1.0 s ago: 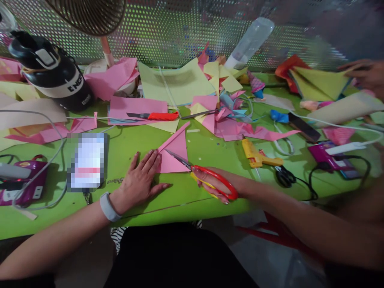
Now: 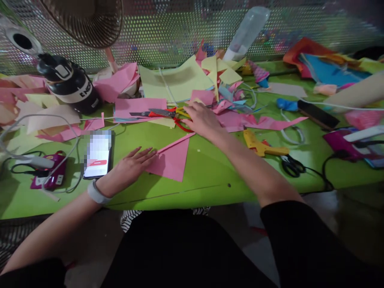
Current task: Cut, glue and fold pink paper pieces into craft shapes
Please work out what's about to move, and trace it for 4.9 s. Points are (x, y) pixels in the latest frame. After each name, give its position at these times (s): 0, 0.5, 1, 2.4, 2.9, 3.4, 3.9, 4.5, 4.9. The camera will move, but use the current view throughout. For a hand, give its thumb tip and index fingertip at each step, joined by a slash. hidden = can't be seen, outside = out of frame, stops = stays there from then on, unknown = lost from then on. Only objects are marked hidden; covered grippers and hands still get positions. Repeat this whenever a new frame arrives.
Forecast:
left hand: (137, 164)/(160, 156) (146, 159)/(161, 152) (152, 158)/(162, 147) (157, 161)/(167, 149) (157, 164)/(166, 152) (156, 162)/(165, 152) (157, 164)/(165, 154) (158, 163)/(166, 155) (166, 169)/(167, 163)
right hand: (182, 123)/(182, 112) (177, 165)/(175, 160) (175, 157)/(175, 159) (171, 147)/(172, 152) (169, 149)/(175, 153) (170, 148)/(174, 153) (170, 149)/(176, 154) (171, 150)/(174, 153) (168, 148)/(175, 154)

